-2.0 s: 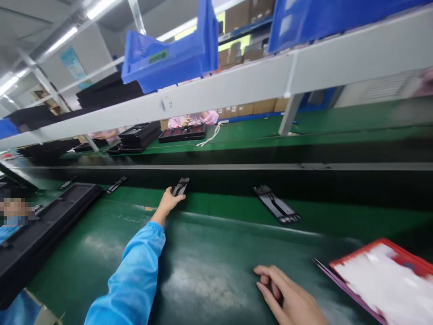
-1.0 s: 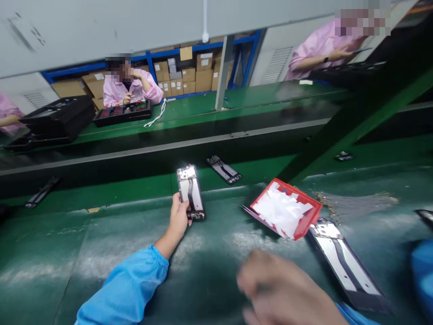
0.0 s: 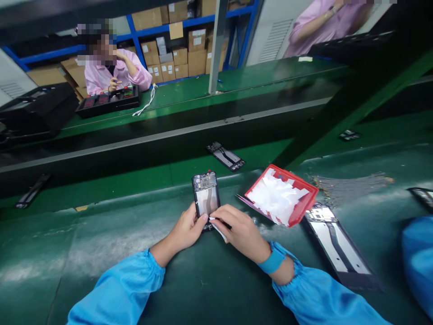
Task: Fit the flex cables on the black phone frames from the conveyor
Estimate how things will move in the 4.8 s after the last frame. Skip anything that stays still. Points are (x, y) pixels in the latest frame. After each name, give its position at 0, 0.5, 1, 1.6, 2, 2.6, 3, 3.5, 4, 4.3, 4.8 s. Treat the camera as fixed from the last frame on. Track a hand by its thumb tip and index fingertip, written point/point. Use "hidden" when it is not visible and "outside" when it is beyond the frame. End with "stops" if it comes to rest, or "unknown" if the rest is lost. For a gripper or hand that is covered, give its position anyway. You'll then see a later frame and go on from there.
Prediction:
black phone frame with flex cable: (206, 199) (198, 195) (199, 202) (210, 213) (212, 215) (213, 217) (211, 218) (211, 218) (211, 217) (211, 218) (197, 204)
left hand: (209, 215)/(209, 206) (205, 209)/(199, 192) (198, 207)/(202, 196) (206, 213)/(200, 193) (211, 213)/(200, 195) (212, 216)/(208, 205) (212, 215)/(208, 205) (212, 216)/(208, 206) (212, 216)/(209, 206) (211, 215)/(208, 206) (188, 199)/(185, 193)
right hand: (214, 219)/(210, 222) (290, 182)/(299, 168) (220, 220)/(206, 213) (220, 214)/(214, 211) (216, 217)/(210, 211) (216, 217)/(212, 213) (217, 217)/(212, 214) (217, 218)/(211, 213) (218, 218)/(211, 216) (218, 219)/(210, 215) (219, 215)/(215, 202)

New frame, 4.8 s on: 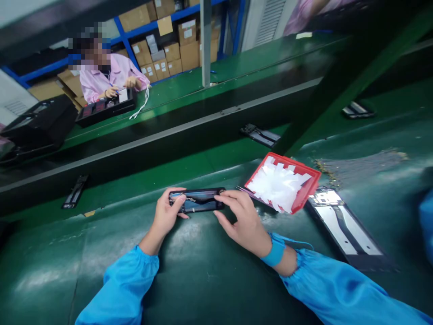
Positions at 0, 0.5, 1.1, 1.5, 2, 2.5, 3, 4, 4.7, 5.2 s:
black phone frame with flex cable: (197, 200) (207, 201) (218, 207) (214, 205) (201, 208) (209, 232) (205, 230) (214, 233) (203, 222) (211, 204)
left hand: (188, 196)/(185, 191) (192, 201)/(189, 194) (205, 218)/(202, 206) (204, 213)/(200, 203) (198, 202)/(193, 190) (220, 220)/(214, 207) (214, 214)/(211, 204) (214, 227)/(213, 203) (204, 213)/(200, 195) (212, 222)/(210, 202)
right hand: (219, 209)/(214, 197) (223, 200)/(224, 186) (212, 207)/(227, 186) (216, 205)/(224, 185) (217, 211)/(222, 217) (215, 212)/(211, 208) (216, 215)/(206, 202) (216, 214)/(208, 200) (212, 215)/(206, 198) (219, 204)/(217, 191)

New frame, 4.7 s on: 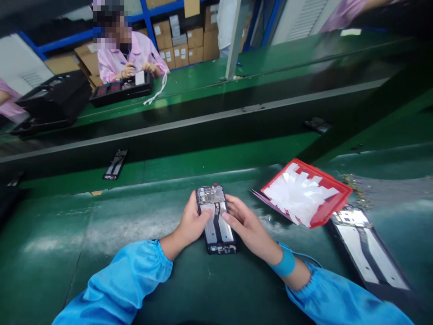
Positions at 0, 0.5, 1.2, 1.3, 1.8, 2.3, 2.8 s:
black phone frame with flex cable: (216, 219) (224, 202) (173, 162) stops
black phone frame with flex cable: (116, 164) (116, 164) (123, 167) (121, 165) (215, 203) (216, 196) (214, 196)
left hand: (213, 210)/(210, 191) (220, 220)/(220, 200) (131, 173)/(117, 168) (127, 173)/(116, 166) (211, 195)/(211, 195) (211, 208)/(211, 201) (211, 205)/(210, 193)
right hand: (223, 214)/(217, 196) (231, 204)/(228, 190) (219, 215)/(214, 210) (215, 215)/(211, 212) (224, 213)/(217, 209) (228, 213)/(223, 213) (221, 215)/(218, 218)

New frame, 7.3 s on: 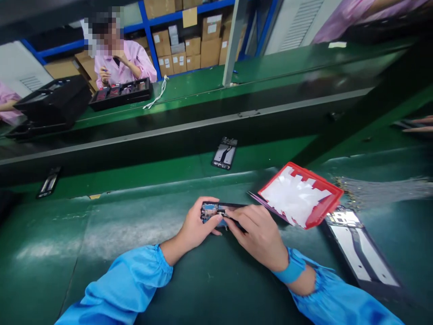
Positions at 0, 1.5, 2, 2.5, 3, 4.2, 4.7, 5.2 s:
black phone frame with flex cable: (222, 217) (220, 218) (218, 214) (208, 200) (215, 203) (207, 216) (219, 233) (220, 235)
left hand: (224, 215)/(217, 202) (223, 212)/(217, 204) (215, 204)/(210, 198) (203, 192)/(196, 186) (208, 206)/(203, 197) (216, 204)/(209, 192) (228, 219)/(221, 209) (226, 219)/(220, 212)
right hand: (229, 216)/(226, 215) (229, 216)/(226, 216) (229, 216)/(225, 212) (237, 201)/(237, 186) (234, 200)/(241, 184) (224, 215)/(227, 217) (228, 216)/(223, 209) (228, 219)/(225, 211)

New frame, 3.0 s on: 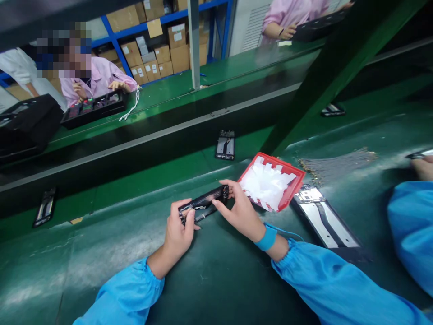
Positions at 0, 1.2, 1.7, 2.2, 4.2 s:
black phone frame with flex cable: (204, 204) (192, 219) (198, 233) (197, 233) (164, 155)
black phone frame with flex cable: (45, 207) (45, 207) (45, 207) (45, 207) (102, 187)
left hand: (192, 210)/(188, 201) (198, 207)/(192, 196) (211, 220)/(205, 210) (210, 220)/(204, 214) (114, 194)/(91, 187)
right hand: (216, 199)/(220, 182) (208, 216)/(212, 217) (209, 216)/(206, 210) (210, 220)/(207, 212) (204, 224)/(202, 221)

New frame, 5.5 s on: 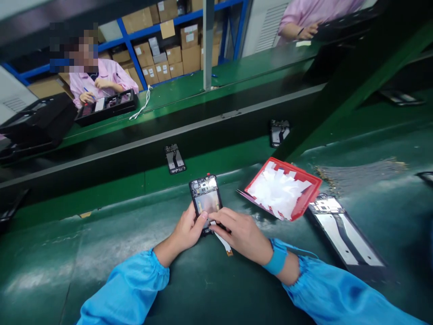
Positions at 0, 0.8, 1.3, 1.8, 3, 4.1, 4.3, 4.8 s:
black phone frame with flex cable: (206, 202) (195, 202) (197, 213) (205, 218) (207, 216) (212, 215) stops
left hand: (206, 213)/(208, 201) (199, 205)/(199, 195) (202, 209)/(204, 203) (216, 220)/(215, 211) (192, 201)/(201, 194) (213, 215)/(204, 198) (216, 218)/(207, 204) (215, 214)/(210, 204)
right hand: (212, 224)/(207, 221) (279, 179)/(276, 172) (225, 219)/(215, 219) (218, 221)/(216, 225) (227, 216)/(220, 214) (220, 217)/(214, 214) (220, 217)/(217, 215) (220, 218)/(218, 216)

